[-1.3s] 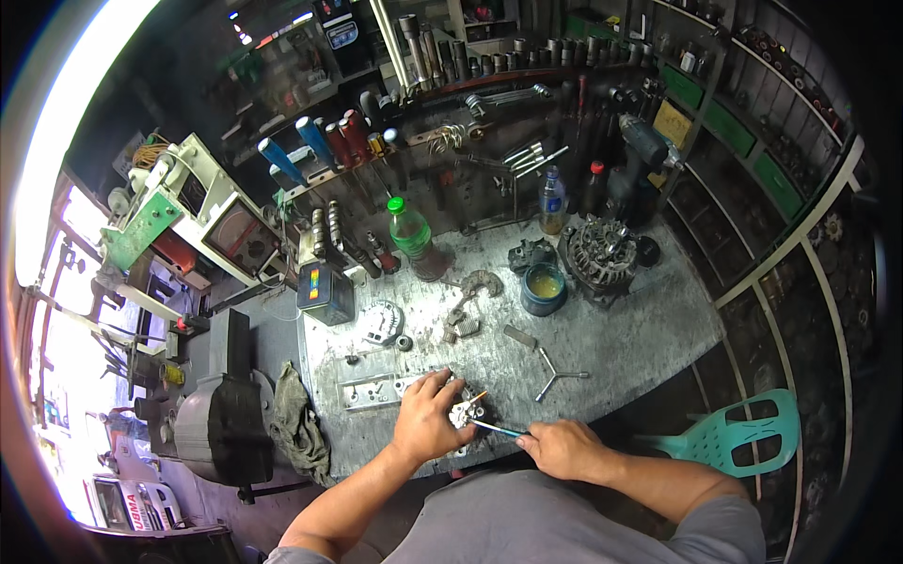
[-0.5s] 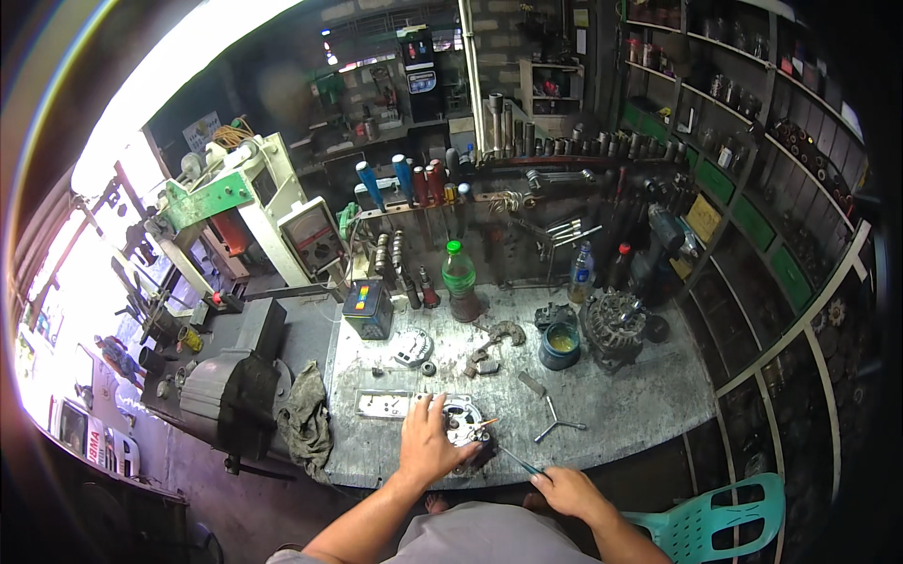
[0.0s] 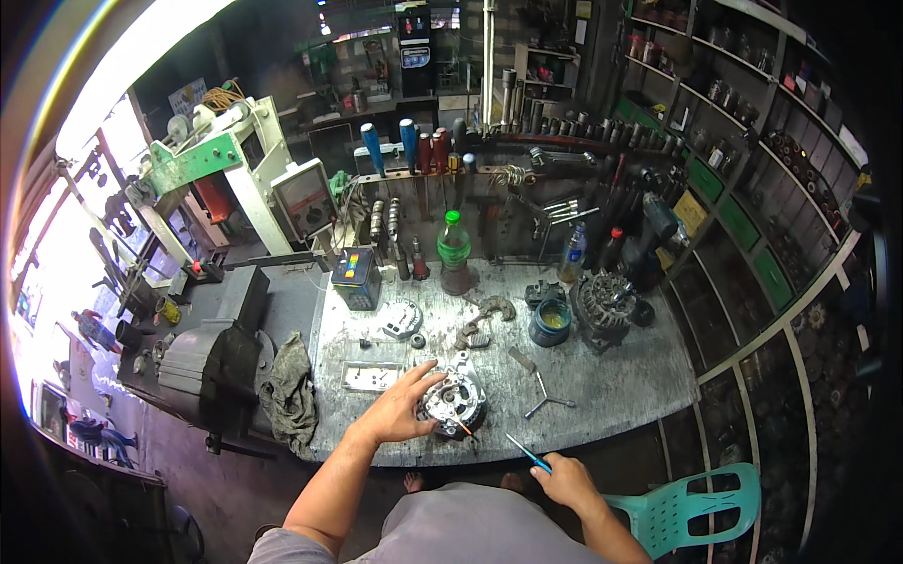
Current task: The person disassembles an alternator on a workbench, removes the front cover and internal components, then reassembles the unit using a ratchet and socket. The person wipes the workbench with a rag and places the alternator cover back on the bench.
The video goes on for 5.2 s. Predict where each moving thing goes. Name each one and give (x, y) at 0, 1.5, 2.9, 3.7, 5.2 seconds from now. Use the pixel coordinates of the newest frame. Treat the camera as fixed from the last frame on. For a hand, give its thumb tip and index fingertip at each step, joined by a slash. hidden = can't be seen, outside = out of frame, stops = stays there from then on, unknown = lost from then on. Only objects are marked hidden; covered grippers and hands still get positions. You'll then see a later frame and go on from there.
blue-handled screwdriver: (535, 458) (512, 384) (522, 389) stops
finned voltage regulator with brush holder: (473, 337) (473, 337) (467, 394) (470, 407) (480, 418)
left hand: (438, 427)/(442, 373) (435, 424)/(425, 385) (453, 405)/(459, 373) (466, 425)/(465, 395) (479, 437)/(477, 406)
right hand: (532, 470)/(547, 470) (521, 401)/(522, 383) (483, 411)/(481, 383) (473, 433)/(476, 389) (474, 443)/(479, 403)

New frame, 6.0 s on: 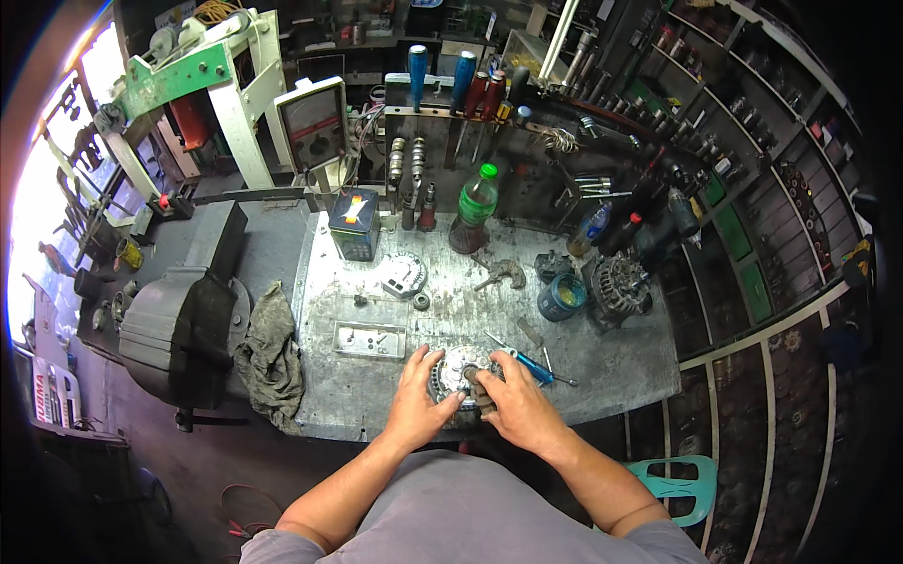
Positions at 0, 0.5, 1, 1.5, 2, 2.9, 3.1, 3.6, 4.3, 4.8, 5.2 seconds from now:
blue-handled screwdriver: (526, 362) (526, 362) (526, 362) (526, 362) (526, 362) (526, 362) (526, 362) (526, 362) (522, 362) (549, 370) (564, 381)
left hand: (458, 396)/(437, 352) (469, 398)/(448, 354) (466, 395)/(448, 353) (462, 392)/(449, 353) (460, 387)/(447, 353) (447, 396)/(436, 364) (451, 393)/(438, 358) (457, 392)/(439, 354) (355, 351)/(349, 340) (369, 304)/(362, 306) (366, 302)/(358, 306)
right hand: (487, 413)/(479, 373) (490, 407)/(474, 371) (485, 411)/(474, 374) (477, 415)/(473, 373) (474, 415)/(478, 377) (469, 425)/(491, 377) (470, 419)/(492, 373) (470, 421)/(495, 370) (534, 384)/(542, 365) (556, 388)/(565, 375) (569, 398)/(579, 384)

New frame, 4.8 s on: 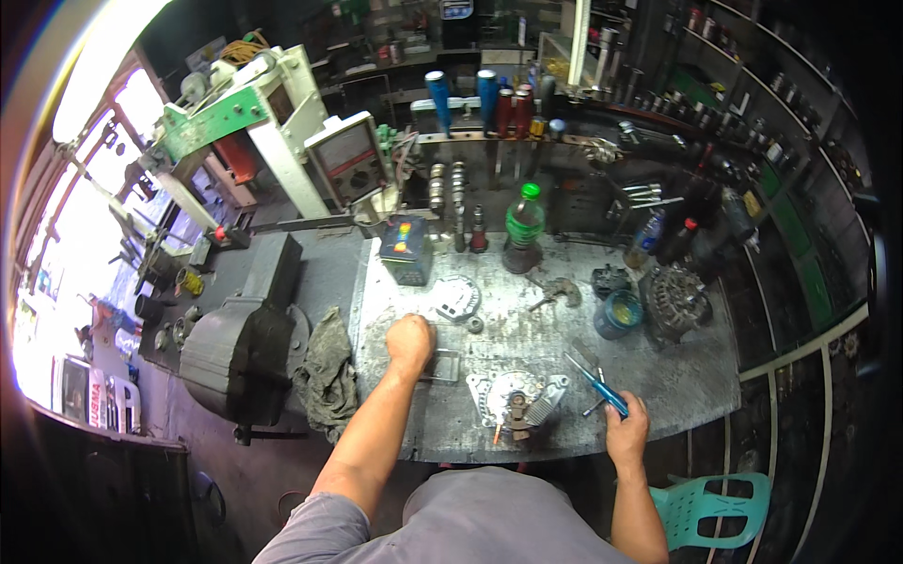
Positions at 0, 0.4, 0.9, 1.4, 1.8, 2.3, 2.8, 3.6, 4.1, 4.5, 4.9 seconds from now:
blue-handled screwdriver: (604, 391) (618, 403) (626, 400) (569, 433) (568, 441) (580, 445) (584, 434) (617, 409) (615, 402) (609, 398) (604, 401)
small screw: hidden hidden (409, 334) (478, 419) (480, 429) (501, 442) (517, 423) (549, 394) (545, 402) (542, 402) (533, 407)
left hand: (425, 327)/(419, 328) (422, 325)/(415, 329) (407, 335)/(406, 339) (464, 415)/(463, 405) (474, 433)/(474, 424) (492, 447)/(493, 438) (513, 428)/(516, 414) (529, 425)/(500, 381) (531, 423)/(506, 383) (533, 423)/(512, 381) (521, 429)/(523, 381)
right hand: (609, 409)/(620, 395) (620, 420)/(632, 407) (629, 416)/(641, 400) (591, 445)/(596, 423) (588, 450)/(593, 432) (596, 447)/(608, 428) (606, 435)/(606, 427) (641, 414)/(647, 403) (631, 405)/(645, 389) (623, 402)/(638, 382) (619, 406)/(635, 385)

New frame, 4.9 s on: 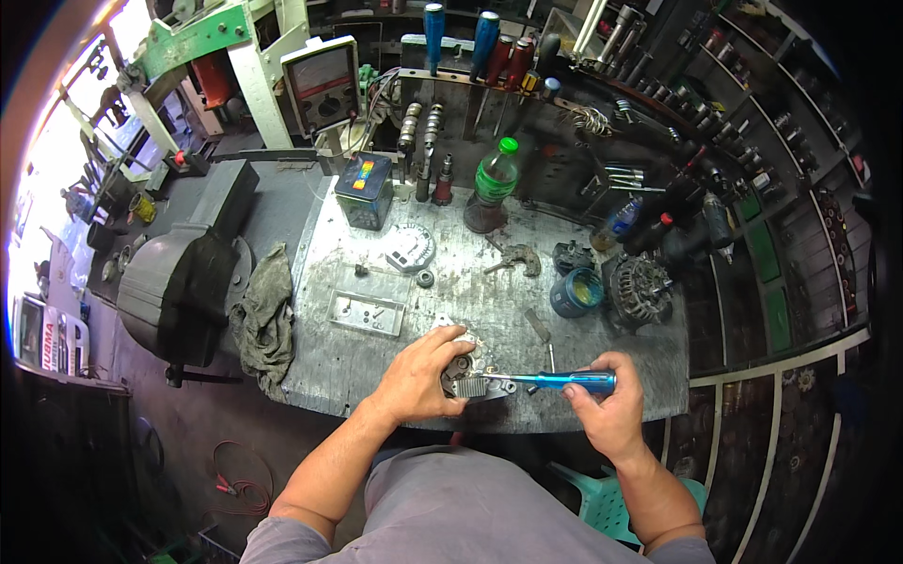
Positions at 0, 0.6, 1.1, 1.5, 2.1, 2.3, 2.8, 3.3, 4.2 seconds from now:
blue-handled screwdriver: (556, 379) (535, 384) (509, 374) (511, 372) (504, 382) (493, 380) (496, 379) (496, 375) (499, 373)
right hand: (570, 387)/(591, 367) (544, 394)/(568, 372) (512, 388)/(532, 356) (512, 381)/(535, 351) (514, 398)/(531, 374) (489, 400)/(522, 381) (488, 396)/(514, 377) (493, 390)/(517, 370) (477, 400)/(509, 370)

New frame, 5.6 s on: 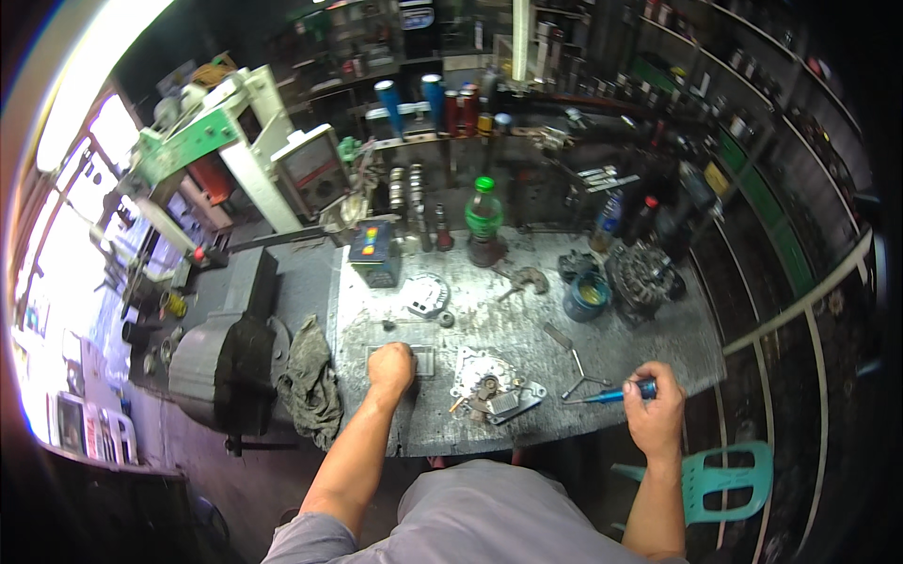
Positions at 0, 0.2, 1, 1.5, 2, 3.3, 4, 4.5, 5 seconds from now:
small screw: hidden hidden (512, 433) (515, 389) (515, 387) hidden hidden hidden hidden
left hand: (413, 358)/(405, 360) (404, 355)/(398, 356) (504, 433)/(505, 425) (501, 416)/(496, 395) (505, 415)/(500, 394) (405, 374)/(393, 365) (374, 348)/(368, 351) (490, 416)/(498, 419) (484, 421)/(465, 383)
right hand: (631, 386)/(641, 374) (636, 394)/(643, 385) (524, 438)/(523, 426) (526, 396)/(522, 388) (526, 395)/(519, 385) (548, 403)/(548, 384) (574, 413)/(578, 397) (508, 437)/(508, 420) (503, 410)/(501, 403)

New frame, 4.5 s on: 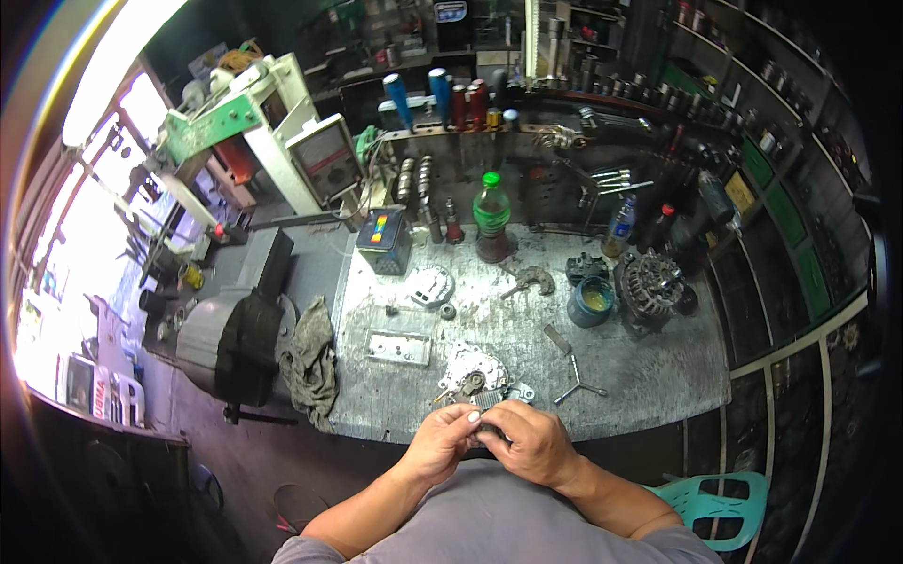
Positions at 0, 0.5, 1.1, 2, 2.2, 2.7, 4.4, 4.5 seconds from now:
small screw: (478, 420) (481, 404) (474, 402) hidden hidden hidden hidden hidden
left hand: (473, 412)/(481, 416) (470, 416)/(455, 376) (477, 420)/(455, 370) (474, 407)/(472, 398) (474, 406)/(472, 397) (479, 403)/(476, 393) (496, 405)/(480, 351) (496, 403)/(479, 350)
right hand: (486, 435)/(487, 418) (486, 407)/(485, 400) (479, 407)/(480, 399) (488, 363)/(486, 351) (474, 363)/(472, 353) (466, 395)/(464, 366) (475, 412)/(485, 382) (483, 405)/(491, 376)

